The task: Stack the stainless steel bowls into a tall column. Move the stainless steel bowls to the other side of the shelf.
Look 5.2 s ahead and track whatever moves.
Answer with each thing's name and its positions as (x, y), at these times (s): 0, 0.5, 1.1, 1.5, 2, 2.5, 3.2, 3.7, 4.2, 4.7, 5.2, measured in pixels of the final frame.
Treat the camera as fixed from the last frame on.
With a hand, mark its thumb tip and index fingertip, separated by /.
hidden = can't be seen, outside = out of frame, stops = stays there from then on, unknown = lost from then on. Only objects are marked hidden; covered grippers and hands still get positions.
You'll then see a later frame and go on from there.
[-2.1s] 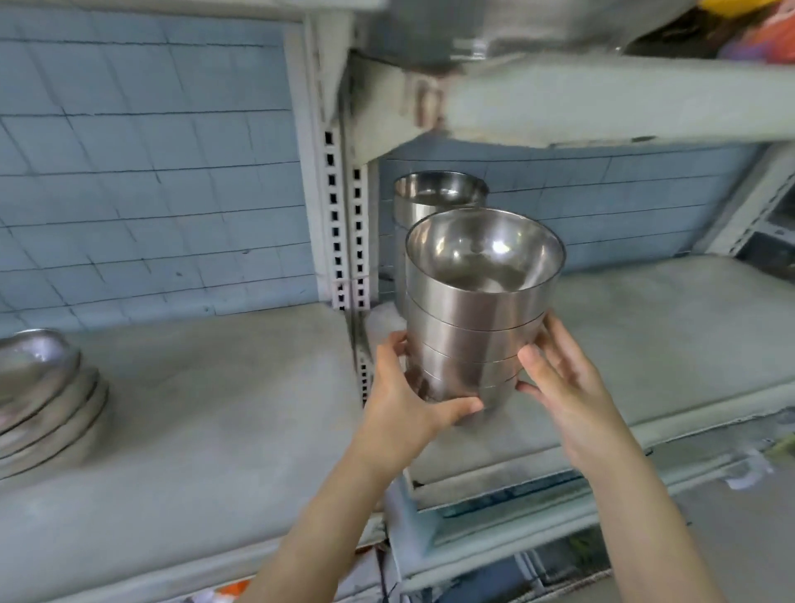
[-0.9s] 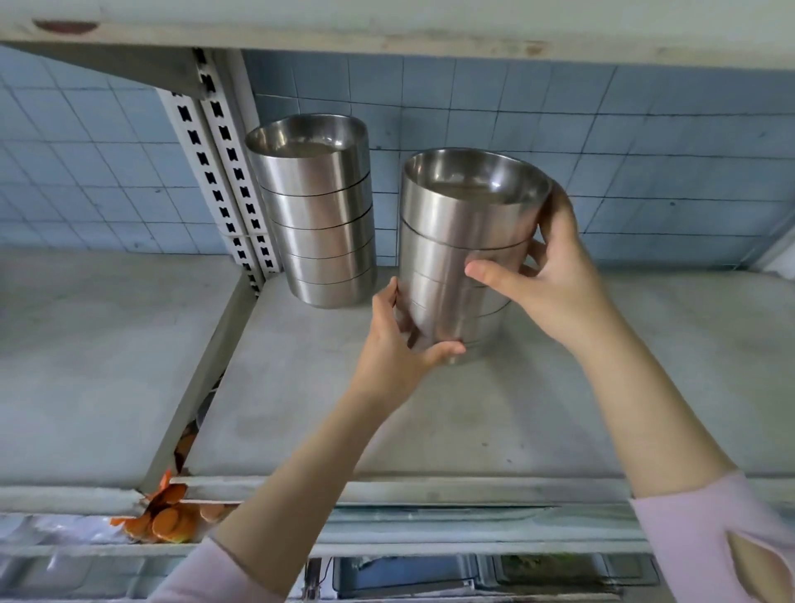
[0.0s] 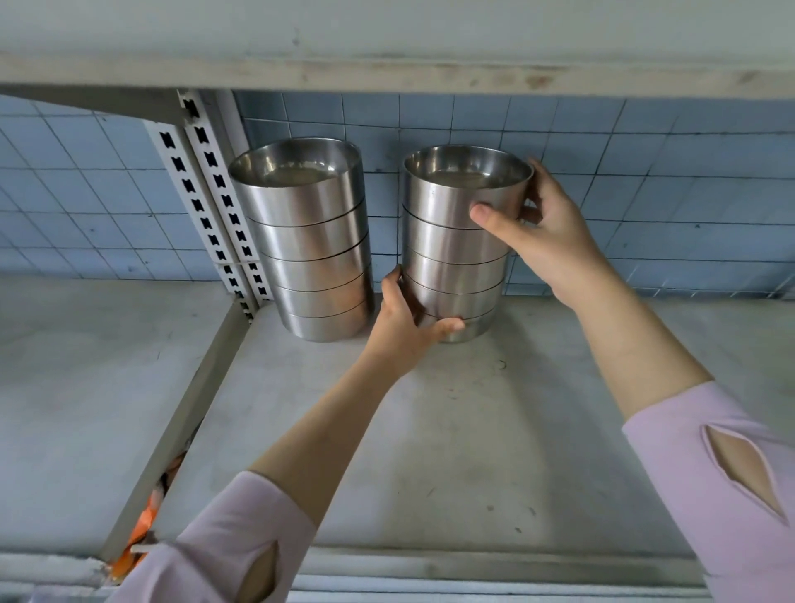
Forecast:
short stack of small steel bowls: hidden hidden outside outside outside outside outside hidden outside (225, 556) (614, 345)
left hand: (472, 323)/(403, 270) (418, 369)/(391, 320) outside outside outside outside outside outside outside outside/(311, 445) (584, 427)/(534, 342)
right hand: (472, 207)/(493, 170) (492, 283)/(522, 246) outside outside outside outside unknown

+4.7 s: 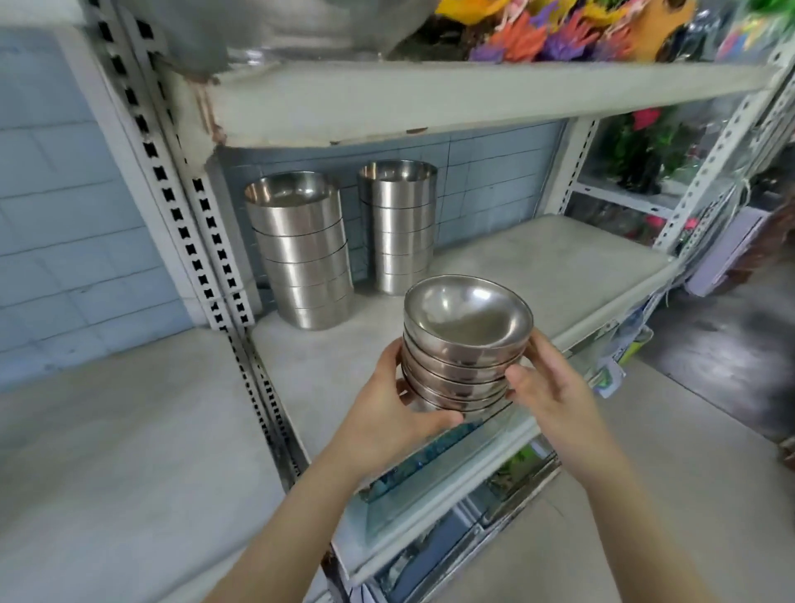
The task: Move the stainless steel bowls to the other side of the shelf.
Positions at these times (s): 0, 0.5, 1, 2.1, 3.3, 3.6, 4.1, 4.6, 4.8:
short stack of small steel bowls: (463, 343) (495, 250) (475, 227) (465, 228) stops
left hand: (465, 417)/(420, 338) (508, 297)/(461, 269) (496, 260)/(438, 250) (429, 393)/(401, 373) unknown
right hand: (505, 370)/(514, 313) (523, 271)/(514, 231) (499, 238)/(487, 221) (496, 309)/(478, 278) unknown

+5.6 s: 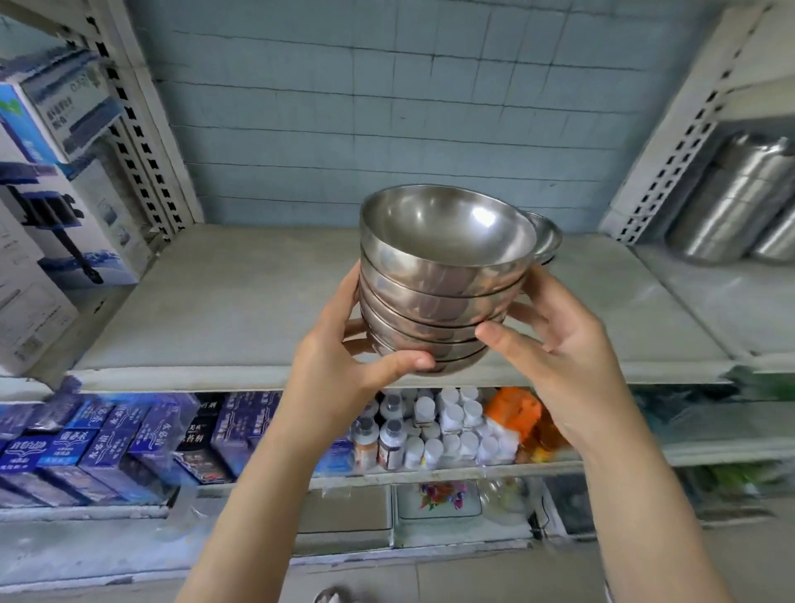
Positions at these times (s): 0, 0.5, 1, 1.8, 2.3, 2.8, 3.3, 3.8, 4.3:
short stack of small steel bowls: (443, 277) outside outside outside outside outside stops
left hand: (435, 360)/(379, 271) outside/(784, 354) outside outside outside outside outside outside (580, 409)/(538, 377)
right hand: (480, 336)/(492, 257) outside outside outside outside outside outside outside (635, 297)/(608, 264)

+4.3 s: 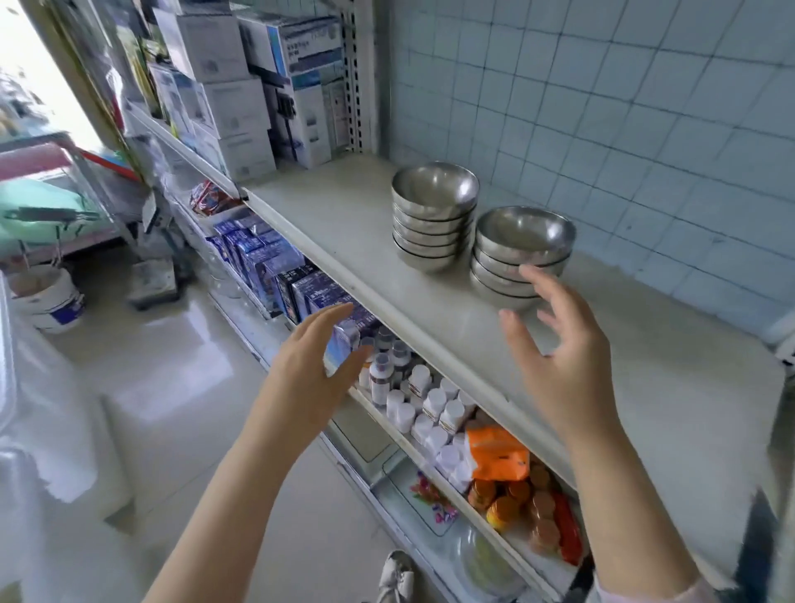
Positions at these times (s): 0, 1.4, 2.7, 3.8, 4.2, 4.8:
short stack of small steel bowls: (432, 216) (380, 210) hidden hidden hidden hidden
left hand: (366, 348)/(356, 300) (335, 246)/(385, 214) unknown
right hand: (510, 310)/(519, 269) (354, 200)/(418, 201) unknown

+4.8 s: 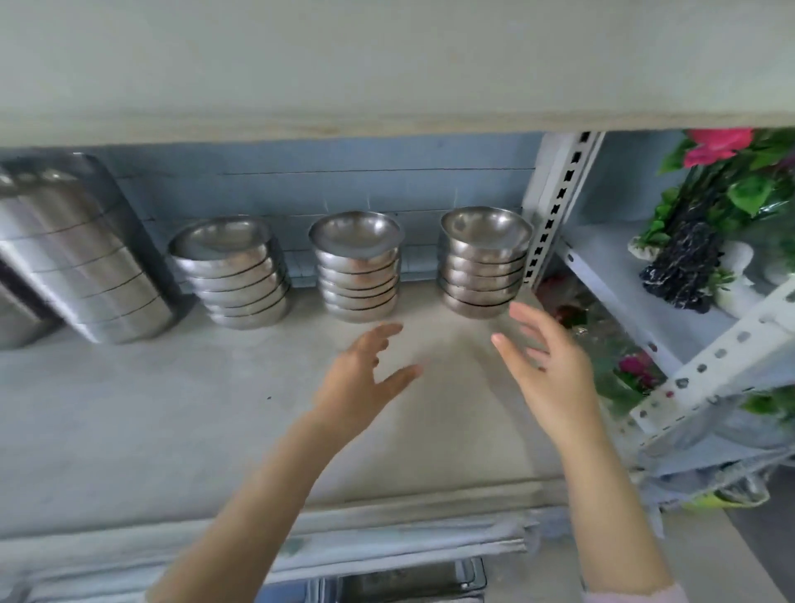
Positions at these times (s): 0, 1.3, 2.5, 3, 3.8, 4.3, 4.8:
short stack of small steel bowls: outside outside outside outside outside (369, 382) (503, 343)
left hand: (420, 370)/(400, 324) outside outside outside outside (343, 446)/(332, 352) (500, 410)/(459, 342)
right hand: (495, 338)/(507, 303) outside outside outside outside/(18, 478) (373, 459)/(423, 373) (531, 404)/(547, 334)

